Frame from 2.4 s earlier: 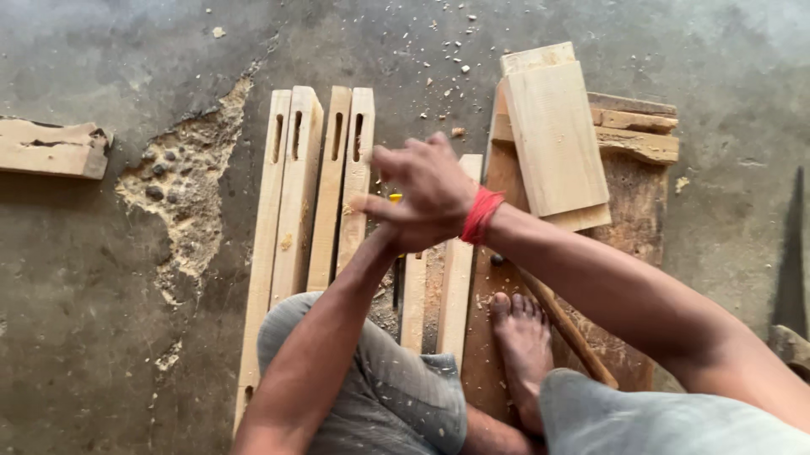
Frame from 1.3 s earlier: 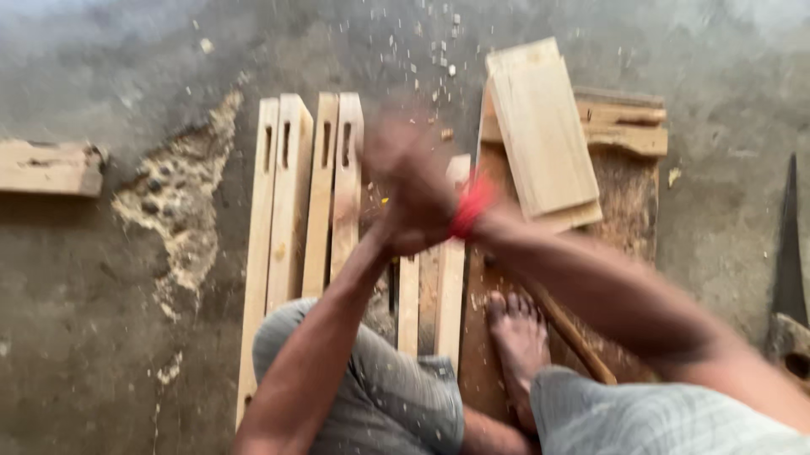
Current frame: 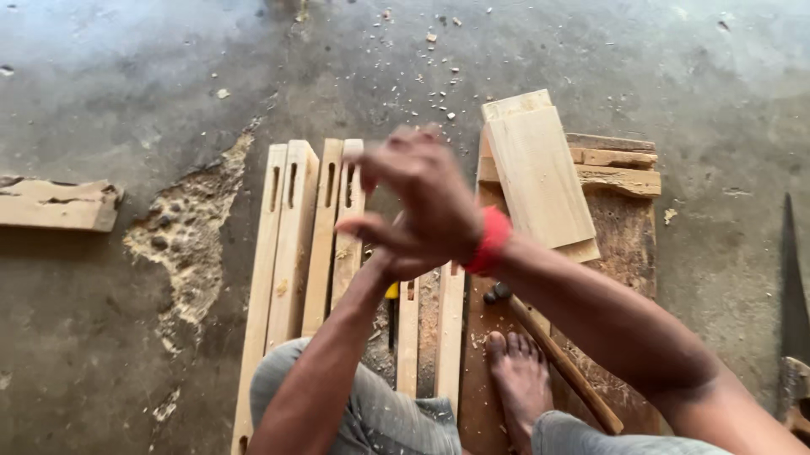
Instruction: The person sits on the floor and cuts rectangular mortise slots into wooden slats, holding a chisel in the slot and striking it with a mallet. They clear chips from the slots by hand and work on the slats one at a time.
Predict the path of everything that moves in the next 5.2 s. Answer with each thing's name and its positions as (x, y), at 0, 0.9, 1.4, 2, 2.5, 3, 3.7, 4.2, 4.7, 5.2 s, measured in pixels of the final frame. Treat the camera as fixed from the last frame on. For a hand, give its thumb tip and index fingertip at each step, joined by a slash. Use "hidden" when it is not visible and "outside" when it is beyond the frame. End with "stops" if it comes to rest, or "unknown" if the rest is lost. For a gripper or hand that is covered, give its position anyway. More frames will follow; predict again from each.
wide-blade chisel with orange-yellow handle: hidden hidden hidden hidden (432, 230) (414, 222) (442, 230) (437, 243) (430, 257) hidden
ball-peen hammer with wooden handle: (547, 345) hidden hidden hidden hidden (530, 325) (520, 340) (537, 391) stops
right hand: (348, 238)/(353, 172) (343, 162)/(361, 128) (367, 221)/(373, 180) (372, 202)/(383, 173) (473, 247)/(473, 247) (490, 316)/(488, 314) (500, 322)/(498, 320) (494, 300)/(488, 297) (387, 177)/(381, 115) (352, 291)/(364, 137)

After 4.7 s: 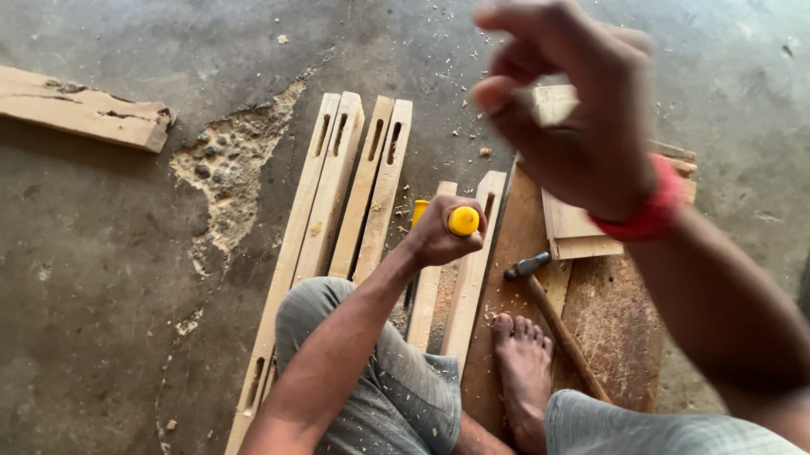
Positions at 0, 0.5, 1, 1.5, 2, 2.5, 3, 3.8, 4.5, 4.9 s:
wide-blade chisel with orange-yellow handle: (461, 224) hidden hidden hidden (453, 196) (473, 206) (467, 217) (454, 234) stops
left hand: (477, 237)/(477, 235) (472, 229)/(473, 197) (471, 225)/(474, 193) (467, 230)/(462, 192) (474, 215)/(472, 212) (489, 225)/(489, 222) (482, 236)/(486, 229) (481, 237)/(482, 218) (465, 246)/(466, 214) (467, 247)/(472, 231)
right hand: (468, 109)/(473, 51) (407, 220)/(445, 76) (381, 240)/(396, 134) (363, 226)/(387, 137) (521, 207)/(501, 185) (518, 214)/(497, 202) (504, 211)/(490, 195) (414, 200)/(428, 99) (355, 224)/(369, 129) (380, 224)/(398, 152)

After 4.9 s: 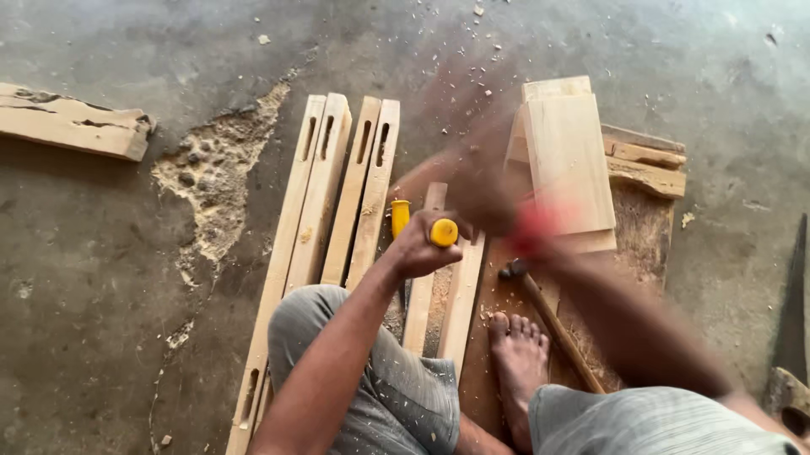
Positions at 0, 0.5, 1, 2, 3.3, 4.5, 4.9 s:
wide-blade chisel with orange-yellow handle: (442, 234) (438, 237) (444, 196) (445, 236) (442, 210) (393, 195) (340, 161)
ball-peen hammer with wooden handle: (551, 322) (551, 322) (556, 320) (605, 228) (541, 276) (542, 279) (547, 321)
left hand: (460, 247)/(465, 230) (453, 252)/(460, 228) (465, 208)/(467, 203) (459, 247)/(461, 237) (464, 216)/(462, 211) (417, 203)/(419, 188) (351, 168)/(307, 147)
right hand: (372, 229)/(387, 155) (367, 177)/(382, 81) (524, 284)/(541, 266) (561, 261)/(556, 262) (518, 293)/(523, 290) (525, 286)/(533, 287) (539, 325)/(554, 322)

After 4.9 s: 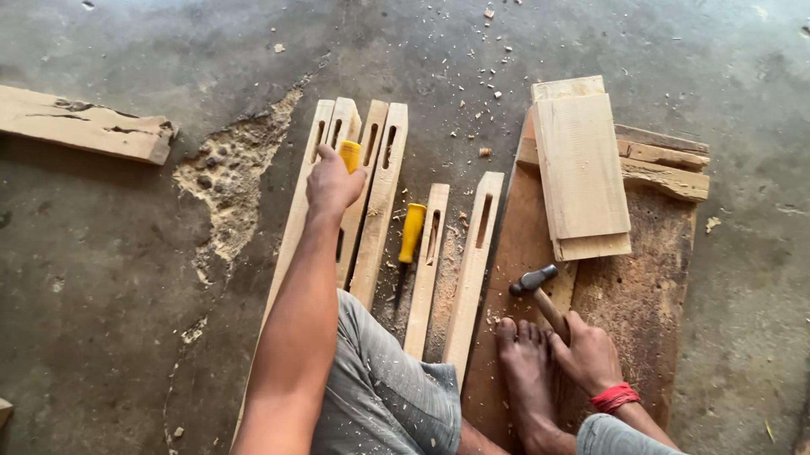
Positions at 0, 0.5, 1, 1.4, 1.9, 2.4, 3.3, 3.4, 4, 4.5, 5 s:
wide-blade chisel with orange-yellow handle: (348, 164) (372, 182) (360, 217) stops
narrow chisel with bright yellow handle: (406, 254) (406, 254) (411, 245) (407, 248) (427, 230) (437, 217) (446, 229) (447, 230) (480, 247) (459, 248) (438, 249)
left hand: (360, 172)/(319, 151) (385, 189)/(351, 160) (419, 210)/(409, 207) (406, 233)/(400, 190) (425, 204)/(407, 170) (446, 195)/(445, 186) (481, 239)/(475, 238) (479, 240)/(474, 238) (493, 263)/(498, 256) (465, 251)/(475, 227) (465, 258)/(471, 235)
right hand: (551, 333)/(568, 330) (517, 315)/(540, 304) (506, 329)/(519, 322) (506, 327)/(521, 320) (502, 330)/(519, 318) (547, 291)/(559, 277) (541, 304)/(551, 297) (542, 303)/(552, 296) (544, 219)/(553, 211) (391, 220)/(409, 176) (390, 202)/(403, 150)

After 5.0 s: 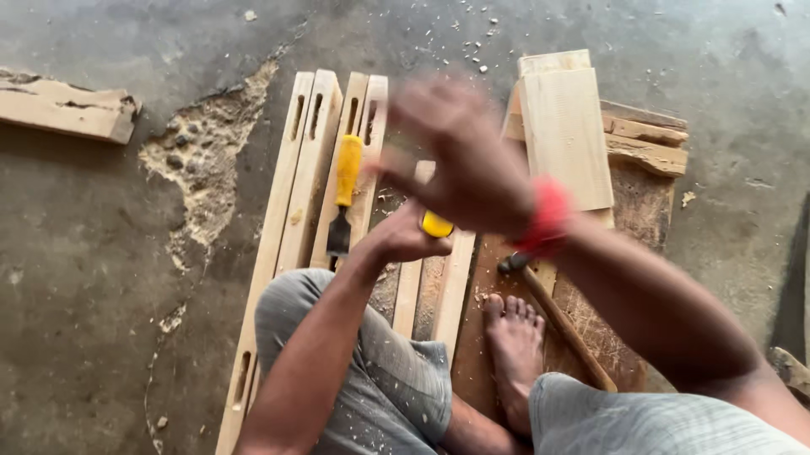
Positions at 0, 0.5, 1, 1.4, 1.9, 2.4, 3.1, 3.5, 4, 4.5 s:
narrow chisel with bright yellow handle: (435, 225) (409, 204) (369, 171) (441, 208) (453, 215) (466, 220) (464, 220) (450, 216) (434, 211) (441, 214)
left hand: (453, 237)/(459, 214) (456, 233)/(460, 224) (407, 183)/(398, 180) (464, 226)/(455, 224) (472, 232)/(458, 229) (478, 242)/(467, 234) (476, 243)/(469, 236) (467, 218)/(471, 196) (451, 231)/(452, 217) (455, 239)/(451, 230)
right hand: (381, 178)/(393, 124) (371, 207)/(373, 176) (500, 250)/(507, 210) (510, 254)/(509, 243) (506, 260)/(503, 250) (508, 263)/(505, 251) (516, 230)/(513, 217) (371, 195)/(393, 156) (431, 186)/(438, 150) (453, 127)/(455, 82)

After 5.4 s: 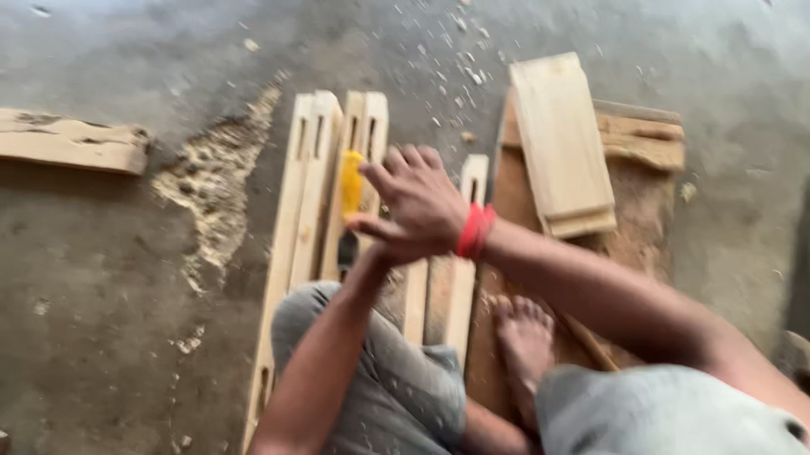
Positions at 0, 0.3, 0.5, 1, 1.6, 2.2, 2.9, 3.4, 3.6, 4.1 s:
narrow chisel with bright yellow handle: (440, 224) (439, 225) (436, 239) (425, 281) (392, 207) (428, 224) (446, 223) (427, 214) (438, 209) (430, 213)
ball-peen hammer with wooden handle: (573, 329) (573, 329) (573, 329) (573, 329) (554, 301) (533, 222) (489, 251) (485, 253) (522, 262) (541, 320)
left hand: (448, 224)/(448, 179) (447, 246)/(448, 240) (457, 207)/(460, 198) (433, 304)/(445, 291) (429, 211)/(417, 210) (452, 236)/(444, 232) (455, 246)/(450, 239) (452, 234)/(453, 222) (458, 229)/(457, 222) (452, 224)/(451, 216)
right hand: (365, 219)/(377, 169) (371, 208)/(385, 165) (384, 167)/(397, 152) (415, 342)/(410, 295) (542, 305)/(553, 290) (528, 236)/(522, 197) (476, 259)/(466, 223) (478, 245)/(465, 202) (498, 244)/(489, 210) (528, 312)/(529, 288)

